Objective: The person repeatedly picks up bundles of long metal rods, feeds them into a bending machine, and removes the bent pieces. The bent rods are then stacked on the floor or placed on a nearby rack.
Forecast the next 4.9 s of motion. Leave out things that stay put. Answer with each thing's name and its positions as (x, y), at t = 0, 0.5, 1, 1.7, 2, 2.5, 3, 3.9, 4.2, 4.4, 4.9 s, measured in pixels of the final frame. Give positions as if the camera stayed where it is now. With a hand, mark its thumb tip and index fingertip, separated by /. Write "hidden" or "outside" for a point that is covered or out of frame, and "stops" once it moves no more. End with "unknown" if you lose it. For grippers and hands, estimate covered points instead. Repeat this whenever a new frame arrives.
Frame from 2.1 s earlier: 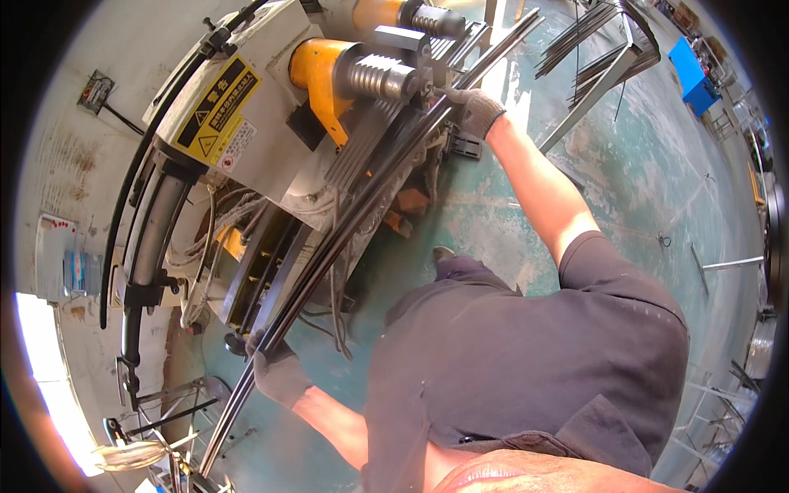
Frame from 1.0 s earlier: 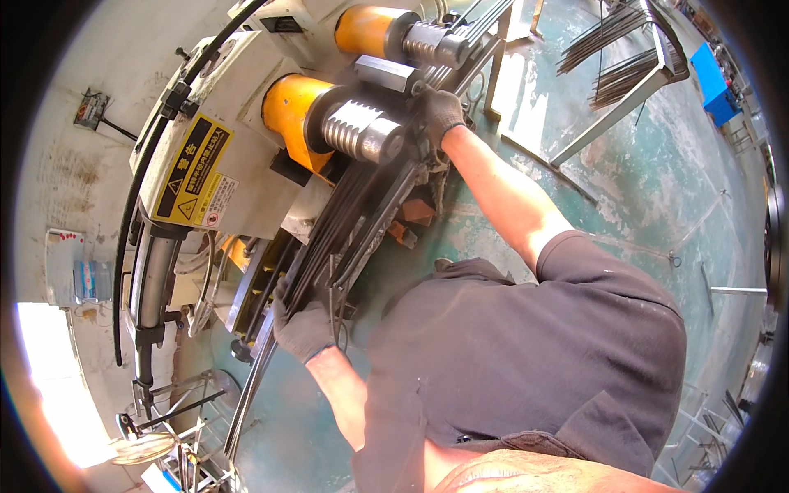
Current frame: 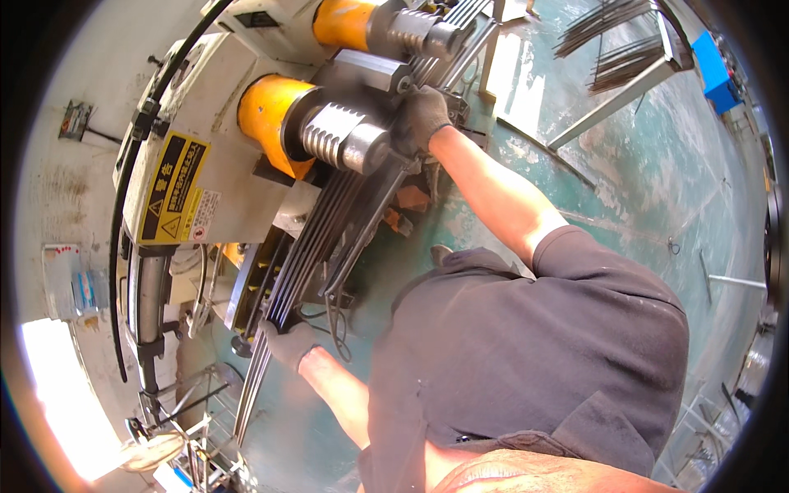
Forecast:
bundle of dark metal rods: (338, 200) (354, 201) (313, 265) (300, 278) (304, 275) (328, 243) (385, 224) (385, 224) (322, 184) (314, 187) (301, 191)
left hand: (259, 320)/(264, 308) (287, 298)/(295, 281) (255, 426)/(252, 402) (240, 427)/(238, 416) (240, 427)/(238, 414) (241, 434)/(241, 416) (322, 351)/(331, 336) (317, 315)/(326, 316) (264, 345)/(270, 325) (251, 353)/(256, 330) (136, 360)/(139, 342)
right hand: (408, 83)/(401, 97) (438, 103)/(437, 107) (488, 205)/(494, 210) (468, 250)/(477, 247) (468, 260)/(476, 259) (462, 263)/(472, 262) (462, 207)/(471, 205) (469, 178)/(473, 175) (431, 91)/(428, 86) (422, 75)/(414, 76) (398, 68)/(394, 71)

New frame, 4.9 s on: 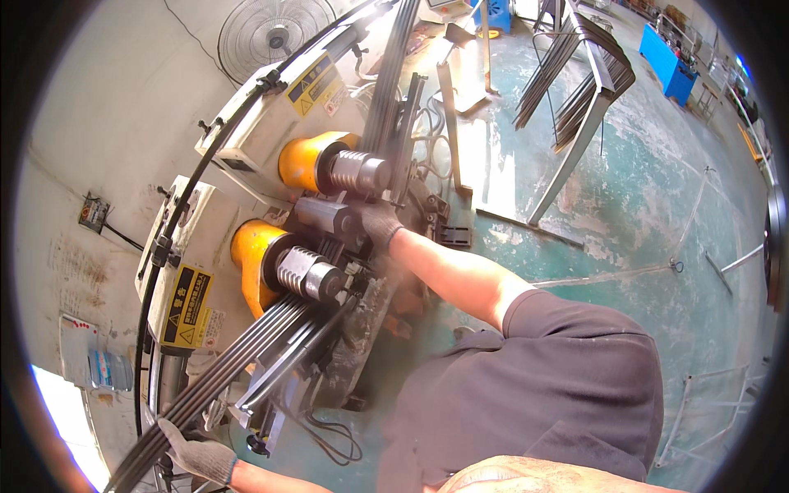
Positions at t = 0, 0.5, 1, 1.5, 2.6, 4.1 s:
bundle of dark metal rods: (293, 311) (309, 272) (345, 226) (353, 212) (347, 252) (330, 279)
left hand: (158, 423)/(160, 414) (144, 277)/(136, 273) (174, 202)/(164, 195) (174, 205)/(162, 196) (118, 198)/(120, 190) (110, 271)/(111, 256)
right hand: (349, 201)/(349, 203) (341, 201)/(341, 197) (344, 199)/(341, 198) (340, 203)/(342, 198) (347, 208)/(347, 210) (349, 224)/(349, 224)

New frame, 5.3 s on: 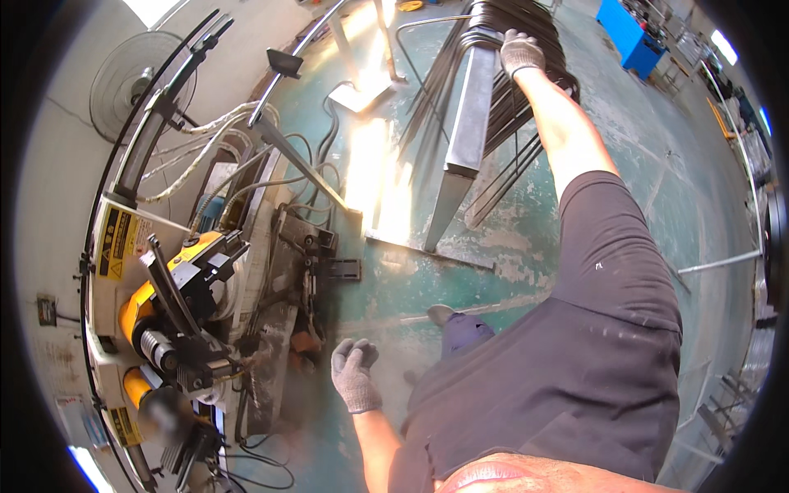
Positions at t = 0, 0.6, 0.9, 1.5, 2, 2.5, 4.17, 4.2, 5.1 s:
bundle of dark metal rods: hidden hidden hidden hidden hidden outside outside outside (208, 432)
left hand: (357, 353)/(351, 342) (392, 472)/(387, 468) outside outside outside outside outside outside (210, 492)/(211, 484)
right hand: (506, 41)/(509, 38) (425, 338)/(423, 330) (348, 401)/(344, 393) (378, 492)/(368, 487) outside outside (317, 479)/(314, 474) (313, 475)/(310, 470) (208, 355)/(205, 347)

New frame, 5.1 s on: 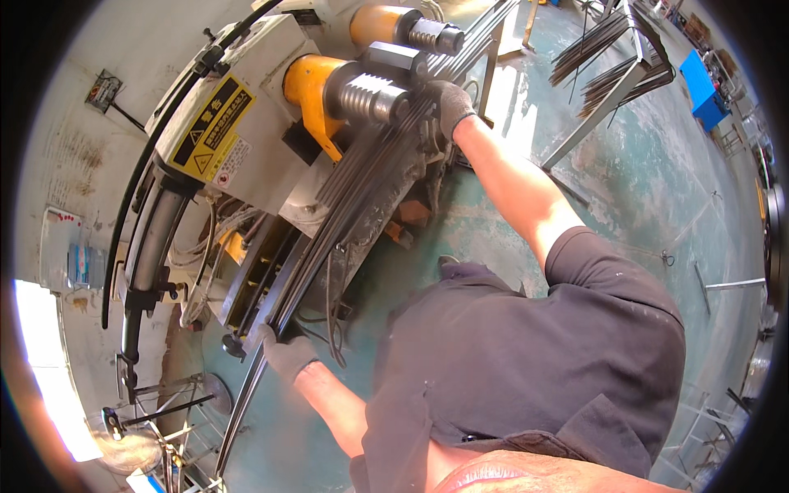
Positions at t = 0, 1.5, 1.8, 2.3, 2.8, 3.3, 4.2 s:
bundle of dark metal rods: (355, 191) (353, 197) (355, 199) (342, 215) (308, 261) (310, 263) (380, 224)
left hand: (255, 329)/(264, 315) (272, 277)/(280, 261) (264, 298)/(266, 285) (278, 279)/(285, 257) (227, 421)/(226, 403) (220, 415)/(220, 403) (313, 361)/(322, 350)
right hand: (426, 97)/(422, 93) (452, 102)/(450, 111) (481, 137)/(476, 146) (465, 163)/(464, 173) (497, 223)/(502, 237) (478, 252)/(484, 261) (456, 214)/(466, 218)

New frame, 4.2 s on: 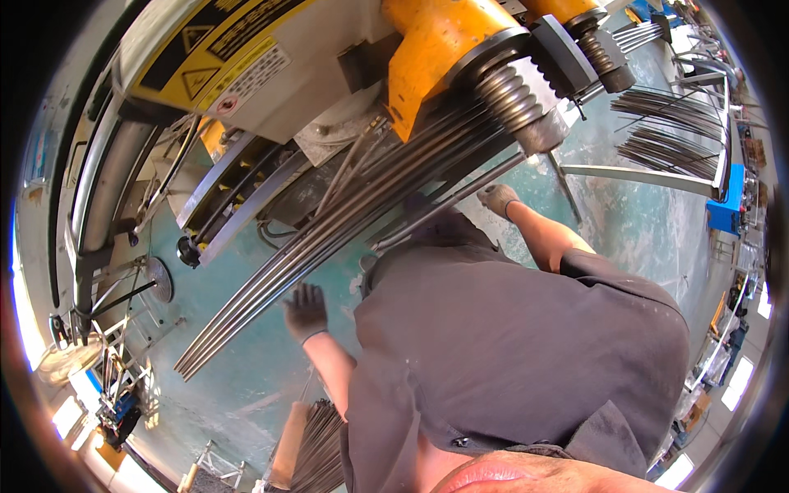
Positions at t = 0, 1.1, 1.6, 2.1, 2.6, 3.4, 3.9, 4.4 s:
bundle of dark metal rods: (394, 166) (394, 166) (358, 101) (370, 98) (492, 68) (493, 49) (497, 46) (472, 77)
left hand: (281, 301)/(292, 289) (275, 266)/(283, 256) (206, 282)/(209, 251) unknown
right hand: (480, 195)/(485, 201) (521, 188)/(519, 187) (579, 104)/(568, 97) (596, 96)/(588, 98) (550, 59)/(539, 53) (555, 48)/(543, 42) (548, 47)/(539, 39) (544, 44)/(533, 42)

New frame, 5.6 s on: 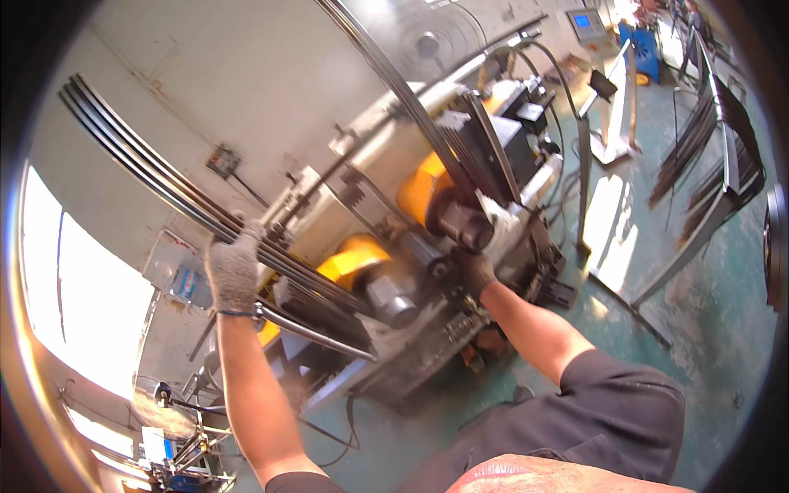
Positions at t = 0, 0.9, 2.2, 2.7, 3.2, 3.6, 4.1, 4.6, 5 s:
bundle of dark metal rods: (419, 302) (686, 307) hidden hidden hidden hidden hidden hidden hidden
single U-shaped bent metal rod: hidden hidden hidden (693, 161) outside hidden hidden hidden hidden
left hand: (252, 216)/(244, 211) (410, 407)/(423, 401) (626, 354)/(618, 357) (586, 458)/(586, 456) outside outside unknown
right hand: (456, 248)/(457, 253) (683, 258)/(680, 257) (727, 113)/(726, 109) (709, 169)/(703, 155) outside unknown

